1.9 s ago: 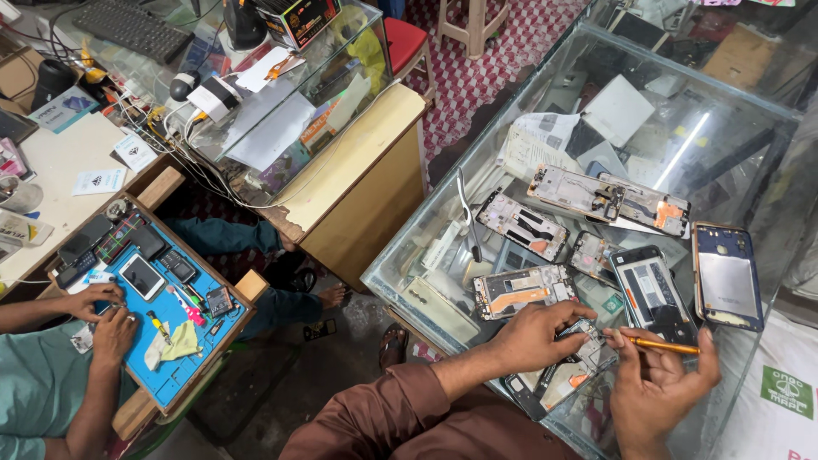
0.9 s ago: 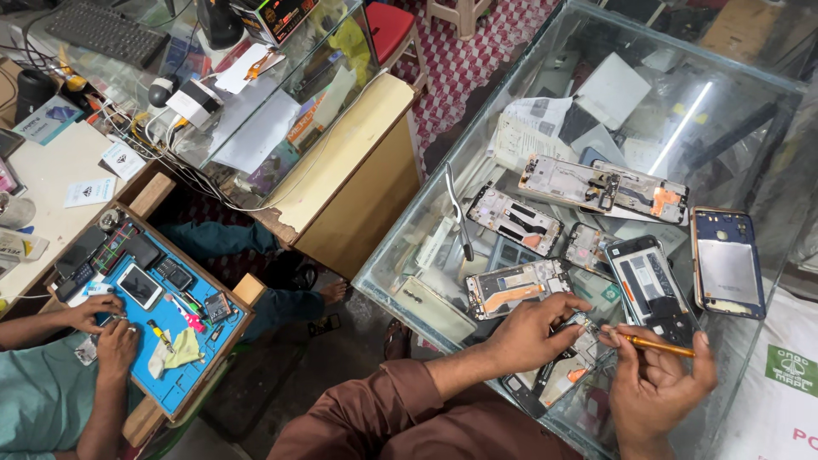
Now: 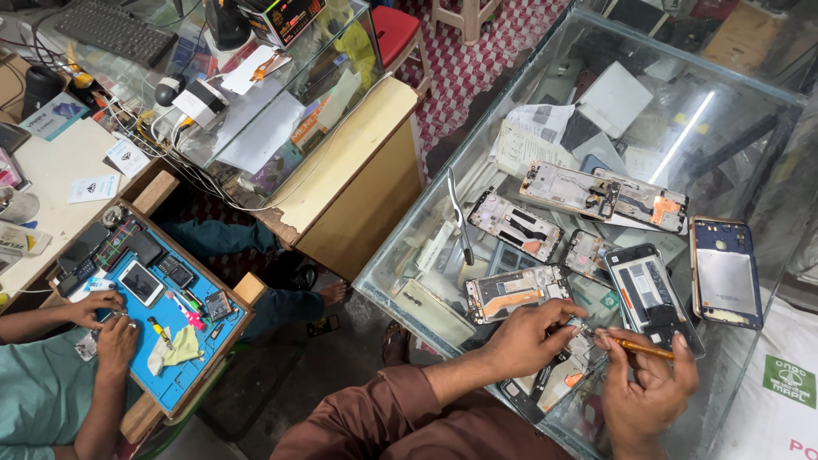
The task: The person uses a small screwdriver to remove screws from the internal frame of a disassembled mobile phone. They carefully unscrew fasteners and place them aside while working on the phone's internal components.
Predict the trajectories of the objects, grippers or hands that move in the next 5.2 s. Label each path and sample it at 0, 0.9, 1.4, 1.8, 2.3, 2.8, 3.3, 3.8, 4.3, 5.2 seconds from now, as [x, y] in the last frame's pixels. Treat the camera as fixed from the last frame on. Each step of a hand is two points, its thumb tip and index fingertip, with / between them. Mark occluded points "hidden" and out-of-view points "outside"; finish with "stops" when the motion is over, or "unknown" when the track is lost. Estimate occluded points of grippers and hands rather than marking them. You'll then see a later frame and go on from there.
orange precision screwdriver: [639, 348] [676, 344] [664, 337] [656, 338] [621, 333] [657, 351] [656, 357] [661, 356] [636, 364] [616, 358]
blue-edged phone frame with black flex cable: [550, 376] [569, 360] [573, 358] [573, 360] [569, 355] [570, 380] stops
left hand: [573, 333]/[580, 312] [573, 318]/[578, 301] [586, 320]/[590, 300] [586, 323]/[592, 302] [581, 314]/[589, 296] [590, 336]/[600, 316] [590, 346]/[597, 321] [591, 348]/[600, 325] [593, 347]/[602, 326] [589, 346]/[597, 333]
right hand: [616, 343]/[672, 335] [644, 340]/[725, 341] [634, 332]/[704, 333] [632, 333]/[698, 336] [612, 327]/[630, 319] [634, 342]/[692, 349] [620, 344]/[688, 353] [626, 346]/[694, 349] [621, 349]/[644, 361] [606, 345]/[636, 362]

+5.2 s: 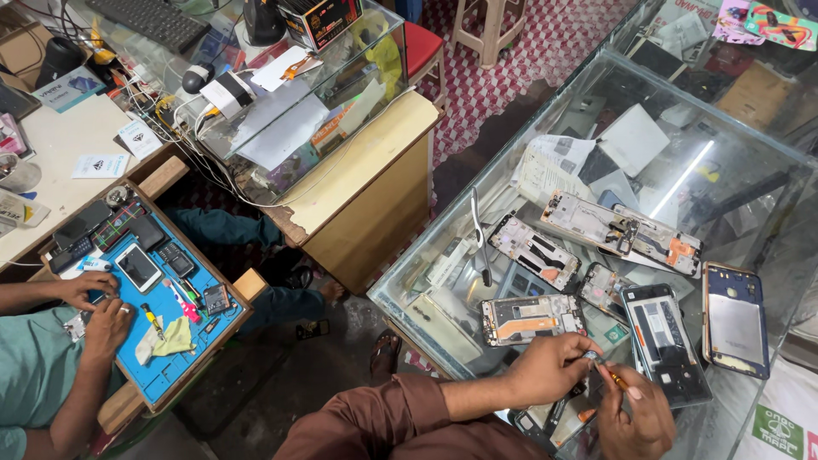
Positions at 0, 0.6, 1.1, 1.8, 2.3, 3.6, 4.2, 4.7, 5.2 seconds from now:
orange precision screwdriver: [616, 379] [655, 382] [660, 376] [661, 370] [652, 367] [659, 347] [650, 358] [653, 356] [639, 355]
blue-edged phone frame with black flex cable: [562, 402] [566, 406] [567, 401] [574, 395] [567, 395] [559, 380] [561, 378] [558, 380] [554, 372]
left hand: [587, 365]/[595, 353] [592, 365]/[605, 352] [591, 362]/[603, 348] [592, 358]/[601, 343] [593, 352]/[599, 338] [581, 356]/[595, 329] [577, 354]/[591, 324] [575, 347]/[585, 321] [570, 337]/[576, 314]
right hand: [606, 366]/[637, 385] [624, 369]/[684, 385] [625, 364]/[692, 373] [630, 365]/[695, 365] [620, 366]/[691, 359] [618, 331]/[597, 321] [609, 334]/[580, 314] [620, 345]/[685, 347] [610, 351]/[678, 356]

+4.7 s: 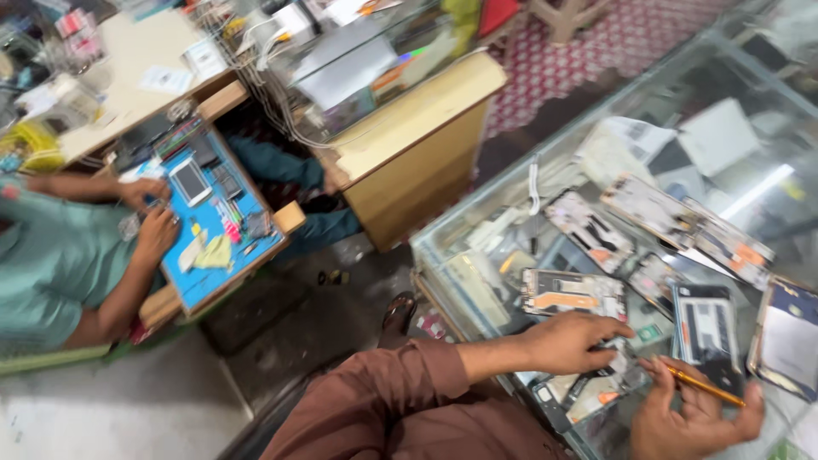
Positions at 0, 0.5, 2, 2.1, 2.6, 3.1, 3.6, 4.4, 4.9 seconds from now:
orange precision screwdriver: [699, 385] [685, 380] [700, 398] [699, 397] [689, 392] [695, 427] [744, 425] [779, 424] [785, 414]
blue-edged phone frame with black flex cable: [585, 386] [586, 377] [597, 398] [593, 397] [594, 395] [631, 404] [637, 404] stops
left hand: [612, 357]/[629, 333] [610, 345]/[621, 324] [618, 374]/[633, 347] [614, 373]/[628, 347] [616, 372]/[630, 347] [641, 379]/[660, 354] [647, 382]/[667, 358] [653, 384]/[673, 361] [649, 385]/[670, 365]
right hand: [662, 365]/[740, 383] [651, 369]/[733, 390] [663, 378]/[751, 401] [661, 379]/[748, 401] [659, 379]/[724, 403] [674, 400]/[700, 403] [709, 399]/[781, 433] [738, 400]/outside [742, 399]/outside

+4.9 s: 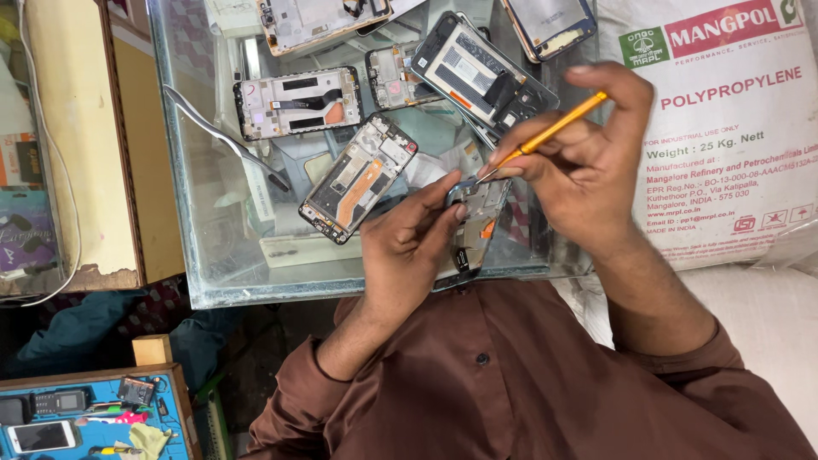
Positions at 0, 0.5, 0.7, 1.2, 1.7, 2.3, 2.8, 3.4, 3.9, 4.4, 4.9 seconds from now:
orange precision screwdriver: [550, 132] [531, 195] [527, 201] [523, 207] [529, 195] [540, 135] [537, 129] [519, 197] [546, 159] [539, 145] [567, 153]
right hand: [515, 153]/[574, 86] [499, 184]/[558, 182] [497, 184]/[532, 182] [487, 194]/[509, 196] [499, 186]/[544, 179] [506, 155]/[560, 107] [506, 152]/[553, 99] [496, 193]/[528, 184] [511, 173]/[567, 135] [505, 166]/[556, 118] [527, 165]/[601, 114]

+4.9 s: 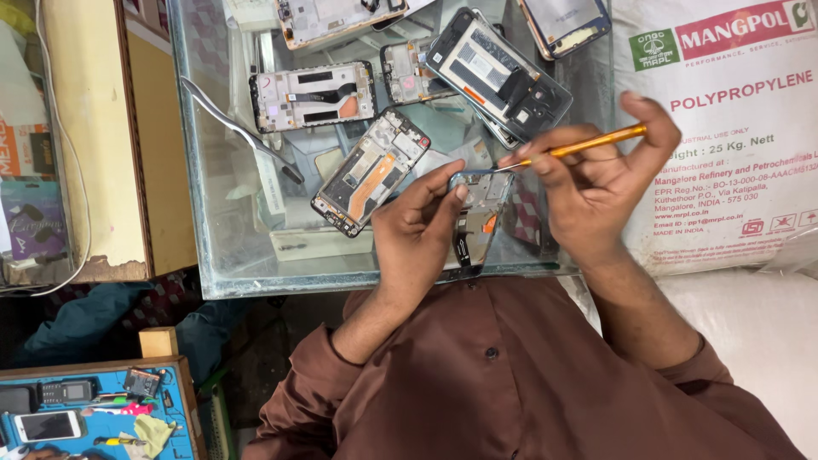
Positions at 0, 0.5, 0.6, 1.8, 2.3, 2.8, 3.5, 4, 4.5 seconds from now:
orange precision screwdriver: [582, 146] [545, 171] [536, 175] [528, 188] [530, 174] [529, 168] [535, 165] [542, 166] [543, 165]
blue-edged phone frame with black flex cable: [473, 227] [470, 220] [470, 220] [478, 212] [483, 213] [480, 206] [484, 209] stops
left hand: [463, 191]/[458, 162] [459, 190]/[451, 160] [462, 189]/[453, 163] [472, 194]/[463, 169] [475, 197]/[465, 175] [465, 193]/[460, 166] [471, 195]/[468, 170] [475, 197]/[473, 175] [477, 196]/[475, 170]
right hand: [541, 157]/[617, 107] [500, 183]/[523, 130] [487, 188]/[502, 141] [491, 191]/[512, 141] [495, 188]/[503, 143] [495, 183]/[490, 161] [501, 182]/[499, 164] [511, 184]/[503, 166] [507, 191]/[501, 162]

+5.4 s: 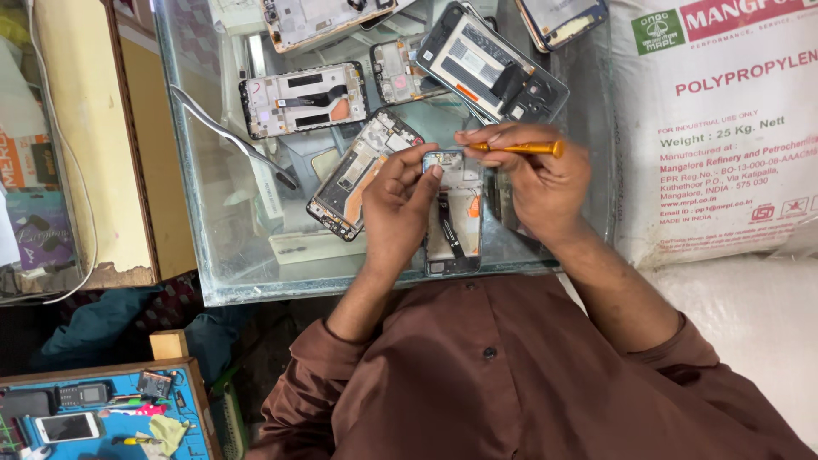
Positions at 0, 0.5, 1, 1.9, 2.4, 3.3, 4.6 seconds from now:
orange precision screwdriver: [519, 148] [511, 143] [507, 152] [504, 104] [509, 103] [517, 113] [524, 117]
right hand: [498, 154]/[493, 141] [491, 152]/[490, 142] [481, 161]/[480, 151] [482, 116]/[484, 114] [486, 116]/[486, 116] [500, 122]/[498, 116] [503, 126]/[504, 120]

